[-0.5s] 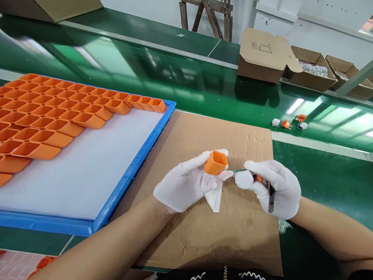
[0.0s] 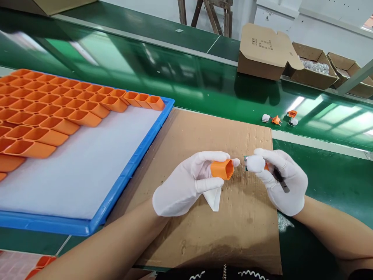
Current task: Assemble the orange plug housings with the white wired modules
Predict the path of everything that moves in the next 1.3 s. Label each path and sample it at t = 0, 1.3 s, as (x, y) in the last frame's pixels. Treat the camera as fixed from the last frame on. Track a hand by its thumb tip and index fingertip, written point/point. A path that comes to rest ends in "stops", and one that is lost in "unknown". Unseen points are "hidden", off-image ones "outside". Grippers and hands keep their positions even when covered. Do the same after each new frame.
white wired module with orange plug cap: (256, 164) (250, 169)
left hand: (224, 183)/(229, 158) (226, 177)/(217, 165)

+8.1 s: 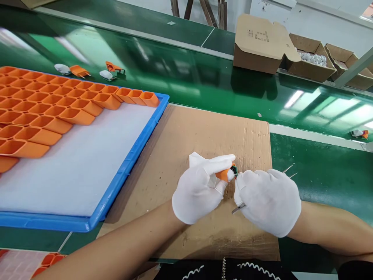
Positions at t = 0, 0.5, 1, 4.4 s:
orange plug housing: (224, 173) (216, 160) hidden (221, 166)
white wired module with orange plug cap: (233, 172) (240, 154) (235, 161) (233, 169)
metal tweezers: (262, 191) (264, 166) (255, 180) (266, 182)
left hand: (226, 174)/(235, 162) (232, 167)/(225, 156) unknown
right hand: (248, 186)/(249, 194) (253, 161)/(253, 175) (231, 166)/(230, 145) (245, 166)/(234, 148)

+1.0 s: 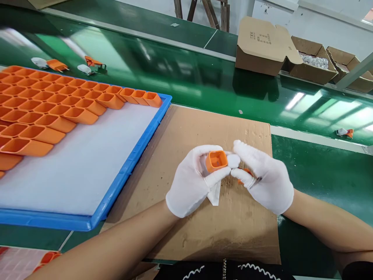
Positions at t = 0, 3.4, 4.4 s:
orange plug housing: hidden (223, 167) (230, 178)
white wired module with orange plug cap: (236, 163) (235, 170) (236, 193)
metal tweezers: (256, 181) (268, 184) (251, 183)
right hand: (233, 167)/(232, 146) (247, 168)/(236, 149) (228, 180)/(228, 183)

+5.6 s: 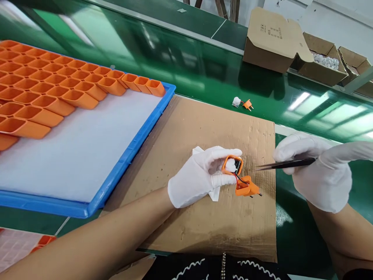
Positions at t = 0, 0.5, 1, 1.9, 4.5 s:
orange plug housing: (232, 166) (227, 163) (229, 168) (227, 158) (253, 96)
white wired module with orange plug cap: (240, 177) (237, 170) (237, 176) (226, 139) (250, 96)
metal tweezers: (288, 164) (263, 161) (267, 164) (280, 161) (290, 119)
orange plug housing: (80, 99) (80, 99) (80, 99) (80, 99) (189, 157)
white wired module with orange plug cap: hidden hidden (365, 139) (365, 139) (270, 118)
left hand: (238, 180)/(241, 157) (238, 177)/(236, 155) (238, 181)/(238, 160) (232, 152)/(239, 149) (222, 152)/(220, 142)
right hand: (297, 143)/(270, 158) (251, 169)/(257, 159) (249, 170)/(256, 163) (264, 154)/(251, 144) (271, 127)/(272, 126)

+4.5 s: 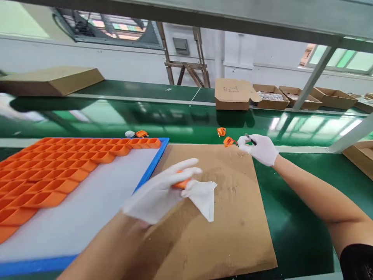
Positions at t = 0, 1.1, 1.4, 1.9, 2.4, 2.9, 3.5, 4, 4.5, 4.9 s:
metal tweezers: (251, 139) (233, 185) (233, 184) (228, 178) (231, 182) (230, 172) (239, 172) stops
orange plug housing: (182, 183) (197, 187) (200, 187) (200, 187) (200, 189) (199, 189) (199, 171) (199, 173) (195, 173) (194, 167)
white wired module with orange plug cap: (234, 142) (209, 179) (213, 177) (208, 176) (214, 181) (214, 179) (220, 170) stops
left hand: (204, 172)/(205, 168) (214, 172)/(212, 197) (215, 175)/(212, 199) (212, 173)/(215, 200) (219, 176)/(214, 197) (212, 172)/(215, 200) (208, 181)/(204, 161) (211, 183)/(205, 165) (210, 181)/(202, 172) (191, 164)/(204, 161)
right hand: (241, 148)/(242, 147) (212, 195)/(209, 186) (215, 191)/(215, 180) (209, 189)/(204, 176) (216, 199)/(211, 187) (215, 191)/(217, 189) (224, 177)/(220, 172) stops

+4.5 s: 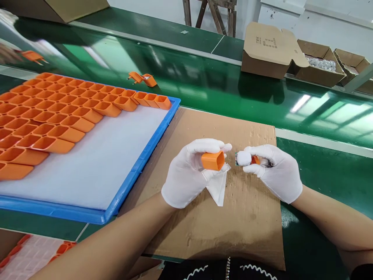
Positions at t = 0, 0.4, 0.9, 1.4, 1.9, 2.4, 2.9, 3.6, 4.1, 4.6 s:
metal tweezers: (268, 163) (266, 164) (266, 157) (261, 172) (249, 184) (243, 189) (233, 195) (246, 202) (240, 196) (276, 165)
orange plug housing: (213, 161) (212, 151) (213, 154) (221, 163) (222, 167) (224, 167) (228, 169) (225, 166) (227, 168) (226, 160)
white wired module with orange plug cap: (247, 159) (245, 160) (247, 157) (243, 164) (237, 167) (237, 169) (236, 168) (231, 164) (236, 168) (243, 152)
left hand: (229, 168)/(220, 155) (208, 145)/(224, 140) (215, 139)/(222, 155) (224, 150)/(225, 171) (226, 160)/(227, 157) (229, 164)/(226, 160) (241, 165)/(233, 178) (224, 155)/(232, 162) (228, 159)/(230, 172) (226, 149)/(233, 148)
right hand: (245, 165)/(242, 157) (243, 166)/(241, 156) (244, 163)/(242, 157) (243, 167)/(235, 157) (243, 168)/(235, 164) (247, 163)/(241, 173) (252, 175)/(240, 174) (234, 177)/(229, 170) (237, 173)/(230, 170) (249, 158)/(241, 149)

